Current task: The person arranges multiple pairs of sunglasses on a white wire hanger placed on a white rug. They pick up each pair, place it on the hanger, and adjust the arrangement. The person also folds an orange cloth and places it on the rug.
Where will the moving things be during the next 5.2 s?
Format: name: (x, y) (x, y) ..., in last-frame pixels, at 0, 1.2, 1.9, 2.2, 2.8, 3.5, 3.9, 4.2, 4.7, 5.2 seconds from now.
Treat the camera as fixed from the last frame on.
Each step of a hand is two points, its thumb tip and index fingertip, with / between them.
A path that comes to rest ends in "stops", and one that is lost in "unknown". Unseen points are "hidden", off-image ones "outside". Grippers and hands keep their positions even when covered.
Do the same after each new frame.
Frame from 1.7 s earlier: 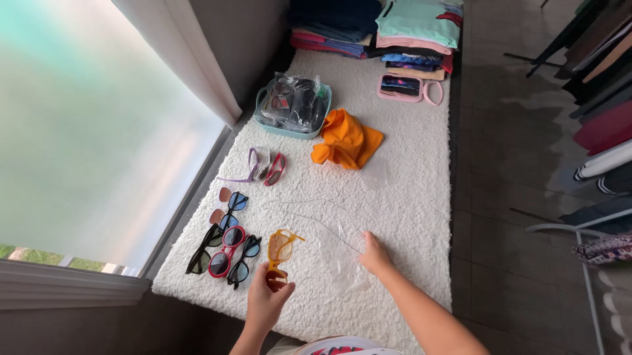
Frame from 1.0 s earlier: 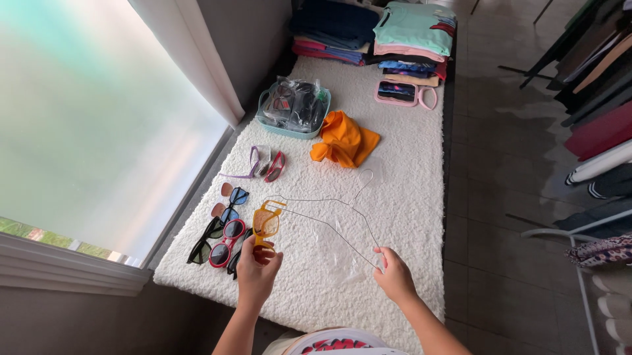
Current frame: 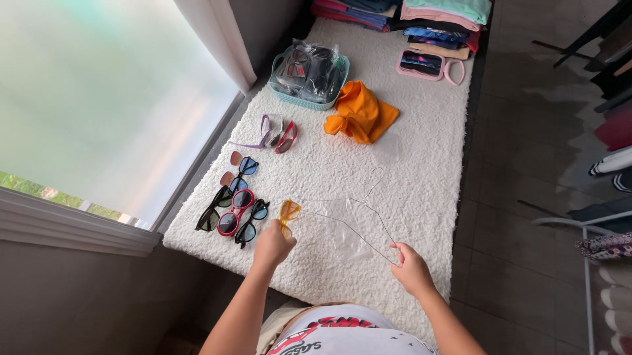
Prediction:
black oval glasses with pale blue lenses: (252, 222) (257, 219) (340, 230) (344, 239) (344, 253) (306, 213) (313, 212) (315, 207) (310, 216) (309, 220)
left hand: (289, 238)/(280, 231) (252, 228)/(248, 228) (338, 233)/(335, 231) (343, 238)/(338, 244) (342, 253)/(339, 255) (300, 218)/(296, 217) (306, 218)/(303, 216) (308, 213)/(304, 212) (300, 219)/(301, 222) (300, 218)/(293, 224)
right hand: (396, 267)/(391, 247) (386, 259)/(395, 238) (340, 250)/(336, 239) (353, 243)/(349, 238) (365, 235)/(366, 224) (370, 254)/(387, 225) (376, 252)/(382, 232) stops

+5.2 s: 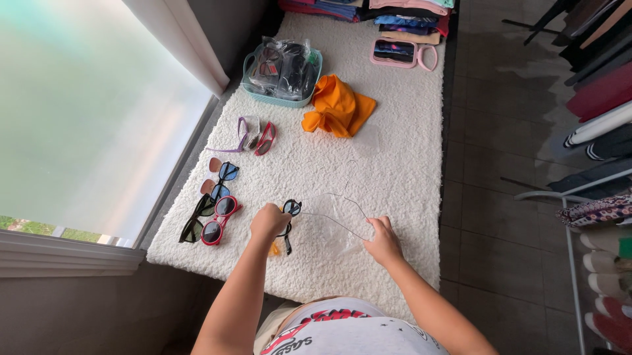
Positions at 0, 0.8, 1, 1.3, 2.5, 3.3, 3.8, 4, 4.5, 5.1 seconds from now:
red round sunglasses: (219, 220) (219, 220) (219, 220) (219, 220) (224, 214) (312, 212) (329, 237) (333, 248) (328, 245) (322, 244)
left hand: (285, 219)/(279, 225) (291, 232)/(281, 236) (294, 237)/(280, 234) (302, 253)/(285, 237) (231, 233)/(213, 224) (327, 239)/(306, 220) (332, 259)/(318, 239) (336, 271)/(325, 253) (334, 265)/(326, 252) (326, 265)/(319, 254)
right hand: (365, 243)/(367, 221) (363, 244)/(368, 221) (363, 244)/(368, 222) (363, 245)/(370, 222) (373, 247)/(388, 224) (320, 239)/(319, 231) (326, 261)/(323, 243) (326, 262)/(325, 252) (326, 268)/(327, 249) (341, 257)/(336, 248)

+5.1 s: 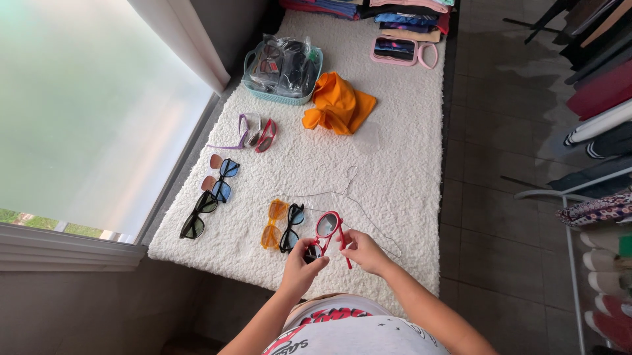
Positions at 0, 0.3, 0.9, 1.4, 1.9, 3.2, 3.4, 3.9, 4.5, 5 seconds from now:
red round sunglasses: (323, 238) (309, 231) (289, 192) (304, 190) (305, 202) (308, 227) (308, 229) (310, 224) stops
left hand: (327, 258)/(319, 248) (317, 250)/(308, 238) (301, 206)/(284, 196) (311, 207)/(296, 195) (311, 223)/(297, 209) (313, 251)/(297, 232) (312, 257)/(296, 233) (250, 238)/(237, 227) (209, 232)/(186, 215) (215, 233)/(199, 236)
right hand: (341, 251)/(336, 242) (344, 240)/(346, 229) (371, 246)/(379, 227) (374, 244)/(378, 227) (375, 243)/(379, 225) (370, 243)/(375, 227) (370, 243)/(375, 226) (372, 242)/(385, 225) (377, 242)/(390, 228) (385, 234)/(397, 221)

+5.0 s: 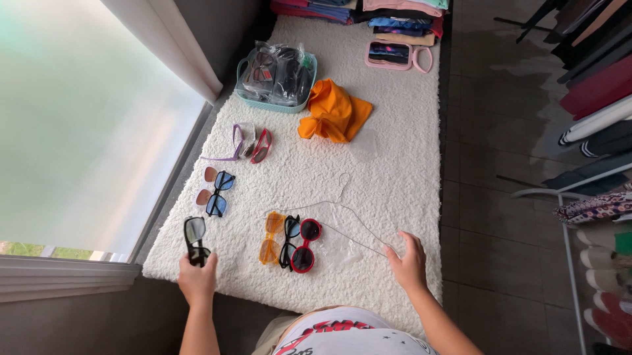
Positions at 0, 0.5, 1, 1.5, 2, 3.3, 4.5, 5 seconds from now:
black sunglasses with dark lenses: (196, 242) (321, 238) (329, 252) (314, 248) (308, 219) (326, 242) (324, 251) (324, 251)
left hand: (213, 253)/(196, 256) (315, 260)/(323, 247) (326, 274)/(326, 260) (311, 270)/(312, 261) (318, 236)/(298, 225) (329, 261)/(310, 246) (262, 241)/(247, 230) (217, 211)/(207, 196)
right hand: (388, 248)/(399, 233) (332, 250)/(330, 244) (332, 271)/(332, 262) (353, 258)/(356, 248) (379, 262)/(386, 247) (384, 259)/(389, 243) (382, 260)/(389, 239) (386, 249)/(392, 238)

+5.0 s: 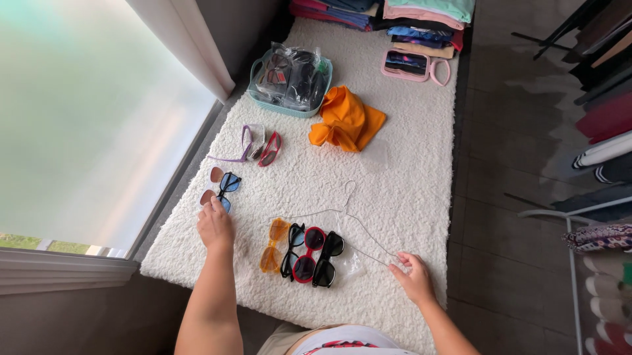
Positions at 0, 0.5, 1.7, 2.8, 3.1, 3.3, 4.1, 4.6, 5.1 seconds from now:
black sunglasses with blue lenses: (226, 192) (227, 192) (334, 255) (336, 231) (348, 225) (353, 229) (348, 258) (347, 265) (347, 269)
left hand: (221, 212)/(212, 196) (234, 210)/(218, 207) (333, 288)/(328, 260) (344, 259)/(321, 243) (351, 252)/(332, 237) (356, 256)/(336, 240) (353, 286)/(333, 271) (354, 300)/(335, 279) (354, 307)/(335, 281)
right hand: (391, 265)/(398, 253) (396, 262)/(401, 254) (337, 282)/(339, 273) (387, 275)/(395, 257) stops

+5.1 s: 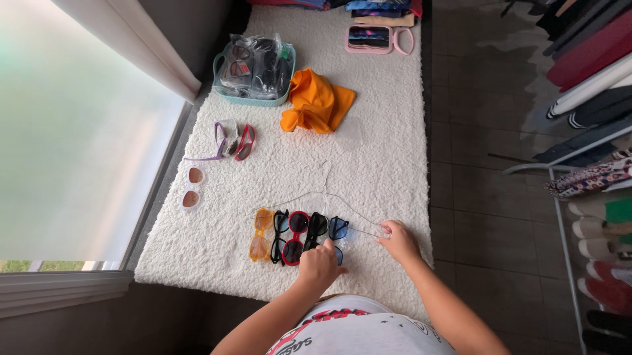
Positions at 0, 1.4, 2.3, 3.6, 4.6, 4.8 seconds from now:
white sunglasses with brown lenses: (193, 187) (197, 181) (351, 242) (358, 278) (350, 284) (352, 294)
left hand: (348, 276)/(327, 254) (206, 200)/(191, 185) (357, 265)/(351, 243) (361, 301)/(344, 266) (321, 269)/(321, 259) (328, 277)/(333, 281)
right hand: (377, 241)/(381, 226) (401, 273)/(427, 250) (360, 259)/(356, 250) (371, 284)/(369, 281) (372, 279)/(358, 279) (370, 286)/(360, 288)

